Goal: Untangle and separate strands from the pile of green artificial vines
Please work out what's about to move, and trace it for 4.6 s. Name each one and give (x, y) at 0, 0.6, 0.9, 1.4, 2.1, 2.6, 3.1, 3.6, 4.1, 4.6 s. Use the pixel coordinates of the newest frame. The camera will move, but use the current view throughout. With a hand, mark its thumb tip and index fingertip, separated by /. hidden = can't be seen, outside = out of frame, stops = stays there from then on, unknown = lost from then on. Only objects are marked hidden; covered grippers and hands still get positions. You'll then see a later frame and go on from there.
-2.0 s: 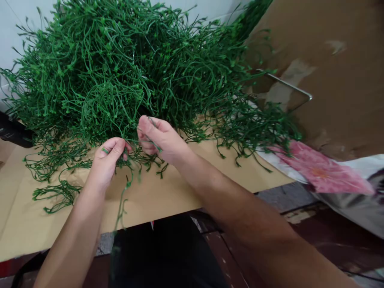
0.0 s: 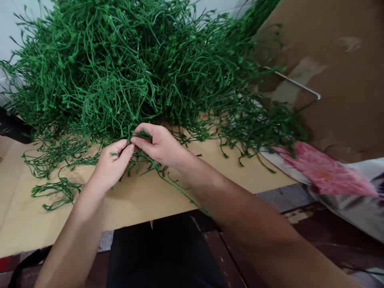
long green vine strand: (165, 174) (152, 178) (136, 191) (174, 169) (154, 180) (147, 177) (150, 177) (157, 176) (143, 177) (119, 179)
small bunch of green vine pieces: (144, 135) (146, 134) (147, 131) (147, 132) (149, 130) (150, 131) (152, 128) (145, 134) (149, 130) (153, 127)
left hand: (134, 147)/(134, 157) (134, 144)/(134, 154) (135, 143)/(131, 160) (116, 127)/(128, 137) (132, 140)/(130, 142) (127, 139)/(125, 152) (127, 140)/(123, 146) (128, 142)/(124, 150) (129, 140)/(125, 146) (128, 138)/(124, 137)
right hand: (130, 140)/(136, 144) (126, 134)/(139, 148) (131, 128)/(144, 147) (126, 139)/(137, 136) (133, 128)/(142, 138) (131, 133)/(140, 144) (131, 134)/(142, 135) (119, 147)/(134, 142) (126, 141)/(139, 139) (134, 130)/(143, 136)

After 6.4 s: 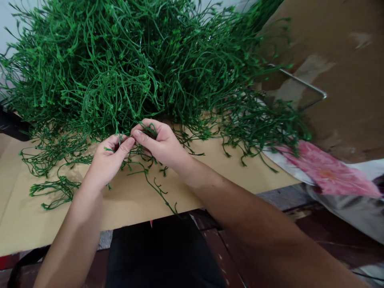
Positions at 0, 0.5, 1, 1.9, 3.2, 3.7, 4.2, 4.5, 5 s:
long green vine strand: (149, 178) (148, 178) (135, 193) (156, 165) (165, 175) (134, 189) (165, 155) (175, 146) hidden
small bunch of green vine pieces: (149, 130) (150, 131) (192, 124) hidden hidden hidden hidden hidden hidden
left hand: (136, 139)/(128, 152) (137, 143)/(132, 152) (131, 161)/(129, 178) (142, 141)/(141, 144) (145, 141)/(145, 152) (149, 144)/(141, 164) (125, 130)/(137, 140) (122, 129)/(133, 126) (119, 128)/(131, 122)
right hand: (129, 132)/(138, 137) (132, 131)/(143, 145) (189, 79)/(199, 105) (311, 84)/(319, 81) (144, 126)/(158, 142) (145, 127)/(168, 140) (254, 69)/(257, 95) (234, 98)/(240, 90) (138, 159)/(141, 147)

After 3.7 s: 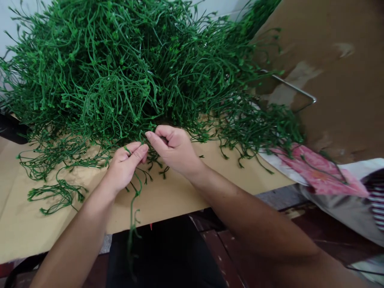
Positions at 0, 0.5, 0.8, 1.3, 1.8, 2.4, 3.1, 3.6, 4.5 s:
long green vine strand: (136, 192) (166, 158) (176, 149) hidden hidden hidden hidden hidden hidden
branched green vine sprig: hidden (131, 156) (133, 153) (135, 151) (149, 147) (140, 148) (141, 148) (141, 149) (143, 162)
left hand: (151, 147)/(142, 167) (126, 134)/(138, 143) (123, 132)/(134, 129) (121, 132)/(132, 125) (143, 148)/(146, 139) (145, 141)/(136, 151) (145, 144)/(133, 158) (143, 146)/(134, 158) (140, 161)/(134, 169)
right hand: (146, 130)/(168, 143) (250, 75)/(254, 100) (231, 103)/(237, 94) (139, 162)/(142, 150) (152, 135)/(153, 139) (153, 142)/(152, 130) (147, 146)/(145, 147) (139, 148)/(149, 145) (147, 147)/(160, 160)

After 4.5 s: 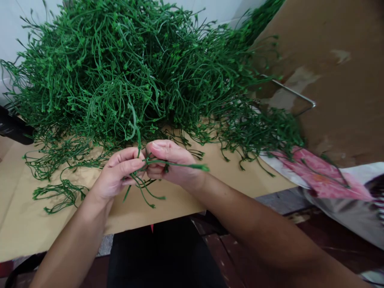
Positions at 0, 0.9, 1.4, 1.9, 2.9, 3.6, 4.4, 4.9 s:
branched green vine sprig: (146, 162) (144, 145) (147, 142) (144, 145) (144, 157) (148, 147) (149, 145) (148, 149)
left hand: (143, 161)/(136, 169) (147, 147)/(139, 150) (149, 146)/(144, 146) (148, 146)/(140, 147) (143, 144)/(131, 163) (153, 145)/(139, 159) (150, 150)/(143, 159) (147, 152)/(147, 153)
right hand: (150, 147)/(162, 161) (141, 152)/(146, 153) (153, 139)/(153, 142) (141, 150)/(151, 151) (164, 130)/(174, 145) (155, 138)/(155, 146) (152, 141)/(156, 149) (150, 142)/(158, 149)

